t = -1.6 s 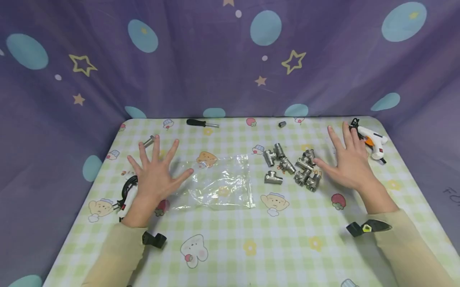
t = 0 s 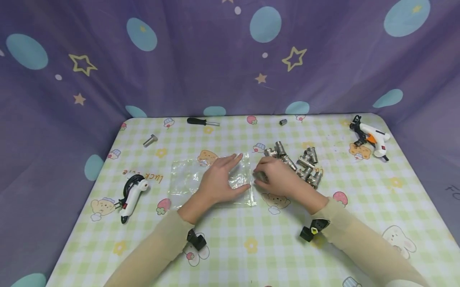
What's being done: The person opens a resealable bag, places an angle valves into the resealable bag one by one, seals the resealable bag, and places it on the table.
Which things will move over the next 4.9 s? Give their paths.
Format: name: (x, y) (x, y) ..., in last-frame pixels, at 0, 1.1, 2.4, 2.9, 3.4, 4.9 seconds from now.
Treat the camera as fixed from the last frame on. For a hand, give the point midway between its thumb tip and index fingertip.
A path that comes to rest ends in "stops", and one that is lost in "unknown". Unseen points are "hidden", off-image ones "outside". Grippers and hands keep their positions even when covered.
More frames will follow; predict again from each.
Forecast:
right hand: (249, 177) (240, 181) (231, 186) (236, 186) (246, 173) (265, 177)

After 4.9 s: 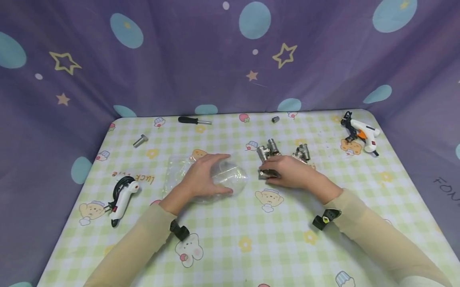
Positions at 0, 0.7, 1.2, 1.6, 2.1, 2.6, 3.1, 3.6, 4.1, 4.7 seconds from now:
metal angle valve: (267, 174) (259, 169) (246, 171) (240, 174) (234, 177) (228, 179) (224, 180) stops
right hand: (258, 176) (249, 171) (236, 173) (230, 177) (226, 179) (221, 182) (216, 183) (239, 164) (254, 158) (251, 157)

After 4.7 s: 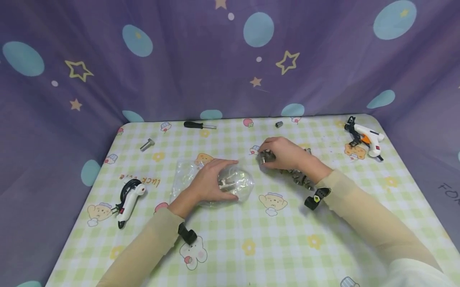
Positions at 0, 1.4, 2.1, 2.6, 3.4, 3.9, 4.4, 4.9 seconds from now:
metal angle valve: (264, 158) (228, 181) hidden hidden hidden hidden hidden hidden
metal angle valve: (276, 150) (276, 150) (276, 150) (276, 150) (275, 152) (257, 162) (242, 181) (235, 186)
right hand: (255, 160) (224, 179) (228, 176) (253, 154) (267, 150) (251, 162) (236, 184) (230, 189)

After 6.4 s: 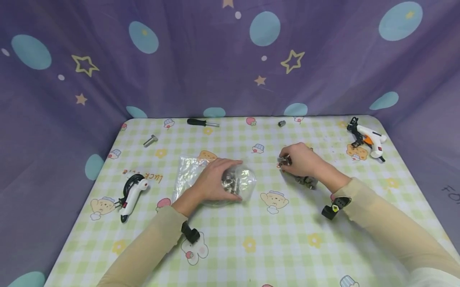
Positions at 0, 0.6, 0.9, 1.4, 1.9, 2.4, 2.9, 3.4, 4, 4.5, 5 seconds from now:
metal angle valve: (285, 161) (264, 162) (250, 170) (238, 177) (242, 177) (242, 177) (242, 177) (242, 177) hidden hidden hidden
metal angle valve: (302, 175) (302, 175) (302, 175) (302, 175) (302, 175) (302, 175) (300, 174) (291, 177) (249, 179) (239, 184) hidden
right hand: (274, 163) (253, 165) (241, 172) (234, 173) (252, 164) (286, 161) (292, 176) (282, 179) (244, 182) (239, 191) (241, 189)

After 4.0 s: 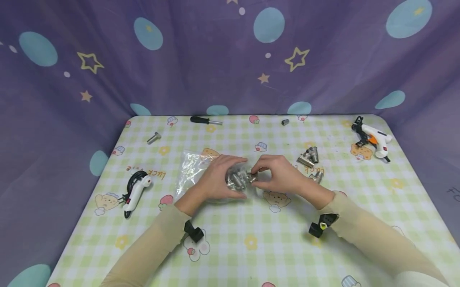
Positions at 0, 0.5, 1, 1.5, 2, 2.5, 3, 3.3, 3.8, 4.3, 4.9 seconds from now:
metal angle valve: (252, 177) (241, 182) hidden hidden hidden hidden hidden hidden hidden hidden hidden
metal angle valve: (316, 176) (316, 176) (316, 176) (316, 176) (314, 177) (304, 174) (263, 174) (249, 179) (248, 180) (243, 181) hidden
right hand: (246, 180) (241, 190) (243, 187) (290, 165) (305, 179) (298, 176) (257, 176) (243, 180) (242, 182) (241, 185) (261, 169)

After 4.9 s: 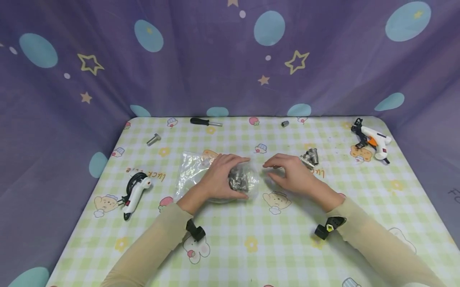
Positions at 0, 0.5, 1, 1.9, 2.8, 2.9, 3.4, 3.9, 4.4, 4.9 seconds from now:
metal angle valve: (307, 163) (305, 162) (305, 162) (288, 164) (245, 173) (244, 174) hidden hidden hidden hidden
right hand: (261, 170) (294, 159) (298, 162) (281, 165) (242, 173) (241, 173) (246, 171) (291, 147) (303, 156) (301, 156)

